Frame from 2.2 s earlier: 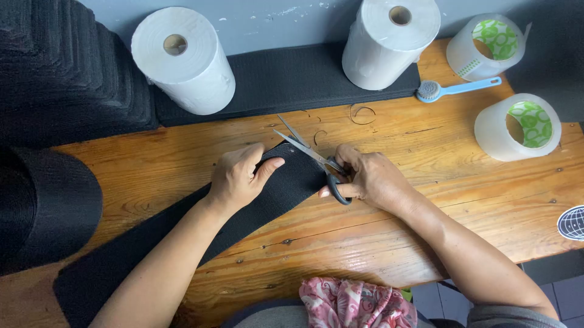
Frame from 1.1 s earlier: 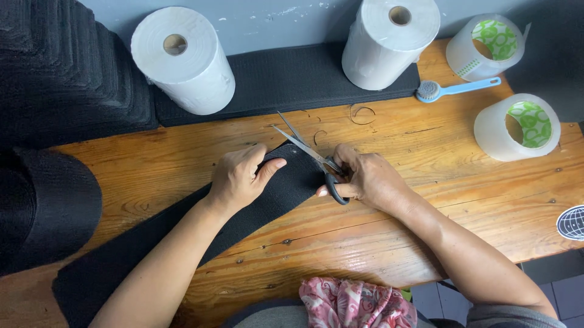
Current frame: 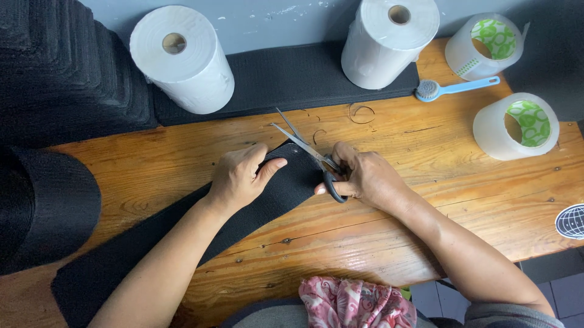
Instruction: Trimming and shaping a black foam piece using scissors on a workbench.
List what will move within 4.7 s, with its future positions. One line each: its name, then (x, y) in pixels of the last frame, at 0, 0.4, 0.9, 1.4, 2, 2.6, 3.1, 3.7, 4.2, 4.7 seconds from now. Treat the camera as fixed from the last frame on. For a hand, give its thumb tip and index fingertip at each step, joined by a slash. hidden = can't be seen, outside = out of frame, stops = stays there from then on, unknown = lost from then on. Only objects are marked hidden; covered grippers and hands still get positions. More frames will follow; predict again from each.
black-handled scissors: (318, 158) (318, 157) (317, 156) (317, 156) (317, 155) (318, 155) (318, 154) (320, 155) (320, 154) (338, 137)
left hand: (284, 160)/(259, 169) (283, 160)/(258, 169) (283, 161)/(264, 167) (284, 160)/(262, 169) (285, 162)/(267, 166) (286, 162)/(268, 169) (288, 163)/(270, 169) (286, 164)/(273, 166) (290, 164)/(270, 173) (285, 160)/(266, 171)
right hand: (319, 191)/(340, 171) (318, 190)/(339, 171) (317, 191)/(339, 169) (318, 189)/(339, 170) (318, 190)/(338, 169) (317, 188)/(339, 169) (318, 190)/(339, 169) (319, 187)/(340, 170) (318, 187)/(339, 170) (333, 163)/(339, 151)

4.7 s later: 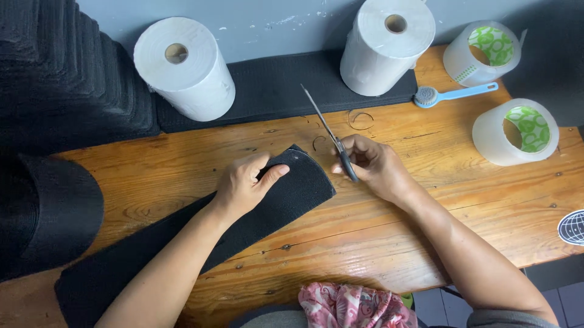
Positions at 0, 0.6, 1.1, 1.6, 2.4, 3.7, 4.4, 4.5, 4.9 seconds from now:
black-handled scissors: (337, 144) (335, 152) (336, 143) (341, 151) (324, 166) (322, 167) (328, 164) (326, 166) (323, 165)
left hand: (284, 166)/(265, 177) (289, 164)/(264, 179) (282, 160)/(256, 177) (269, 155)/(246, 175) (272, 158)/(254, 172) (280, 163)/(255, 176) stops
right hand: (332, 169)/(338, 157) (322, 174)/(327, 156) (328, 171)/(333, 157) (339, 179)/(349, 165) (328, 198)/(339, 174) (326, 201)/(341, 176) (326, 194)/(336, 176) (328, 197)/(337, 176) (328, 198)/(338, 172)

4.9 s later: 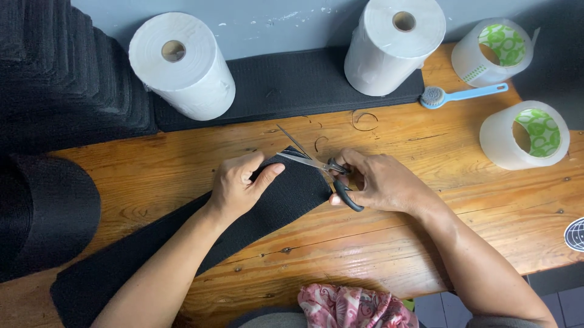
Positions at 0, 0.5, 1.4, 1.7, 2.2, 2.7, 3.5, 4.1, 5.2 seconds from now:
right hand: (329, 202)/(340, 174) (328, 203)/(343, 181) (325, 204)/(345, 188) (325, 203)/(345, 188) (324, 202)/(344, 187) (322, 205)/(341, 187) (319, 202)/(338, 186) stops

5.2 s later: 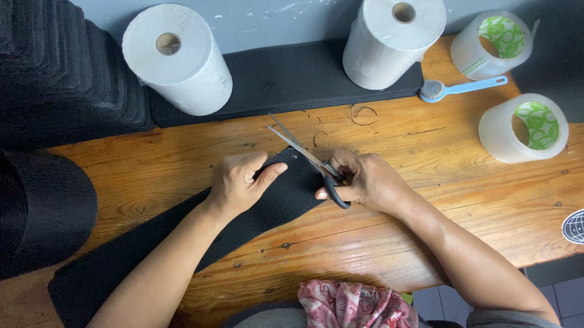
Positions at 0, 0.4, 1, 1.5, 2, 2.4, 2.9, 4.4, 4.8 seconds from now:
black-handled scissors: (318, 163) (318, 162) (318, 162) (318, 163) (347, 138) (335, 149) (352, 122) (356, 133) (335, 144)
left hand: (282, 162)/(256, 178) (286, 165)/(259, 181) (287, 165)/(260, 181) (287, 166)/(262, 180) (281, 159)/(255, 175) (285, 159)/(259, 178) (271, 155)/(245, 173) (267, 151)/(245, 166) (264, 146)/(241, 167)
right hand: (319, 192)/(336, 177) (317, 195)/(335, 178) (315, 195)/(334, 177) (317, 191)/(338, 179) (334, 173)/(339, 152) (326, 178)/(331, 159) (337, 152)/(343, 140) (332, 157)/(347, 144) (326, 168)/(335, 153)

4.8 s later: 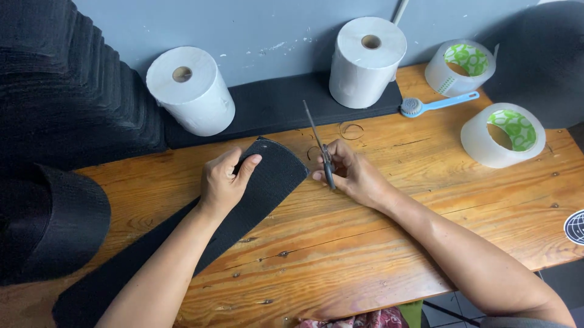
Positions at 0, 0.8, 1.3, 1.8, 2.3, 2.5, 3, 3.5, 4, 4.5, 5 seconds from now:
black-handled scissors: (323, 153) (330, 148) (319, 151) (323, 157) (321, 157) (321, 157) (323, 157) (325, 160) (322, 159) (320, 158) (319, 164)
long black foam strip: (222, 232) (224, 233) (226, 234) (229, 235) (229, 234) (227, 232) (234, 232) (235, 233) (235, 234) (240, 233) (243, 230)
left hand: (258, 153)/(237, 174) (260, 155)/(238, 176) (268, 156)/(245, 174) (273, 158)/(249, 180) (275, 159)/(250, 180) (275, 156)/(250, 179) (273, 150)/(271, 166) (270, 152)/(268, 166) (266, 156)/(264, 172) (269, 161)/(273, 177) (278, 161)/(274, 174)
right hand: (317, 175)/(325, 162) (309, 175)/(315, 156) (310, 177)/(311, 168) (309, 183)/(313, 177) (310, 183)/(314, 177) (309, 184)/(314, 179) (309, 185)/(313, 176) (312, 188)/(315, 179) (315, 182)/(321, 185) (314, 180)/(321, 184) (313, 190)/(317, 193)

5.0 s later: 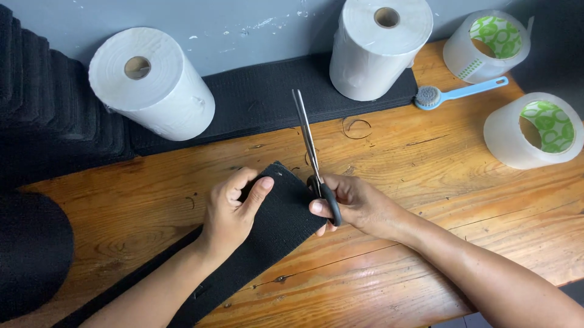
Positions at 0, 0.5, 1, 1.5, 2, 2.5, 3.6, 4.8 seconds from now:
black-handled scissors: (318, 176) (321, 175) (323, 174) (326, 185) (327, 186) (327, 186) (325, 185) (334, 177)
long black foam strip: (228, 264) (228, 263) (223, 268) (219, 271) stops
right hand: (311, 209)/(315, 210) (312, 204)/(320, 200) (321, 205)/(335, 200) (327, 218)/(350, 205) (331, 218)/(354, 207) (335, 220)/(354, 208) (326, 218)/(353, 206) (339, 206)/(359, 202)

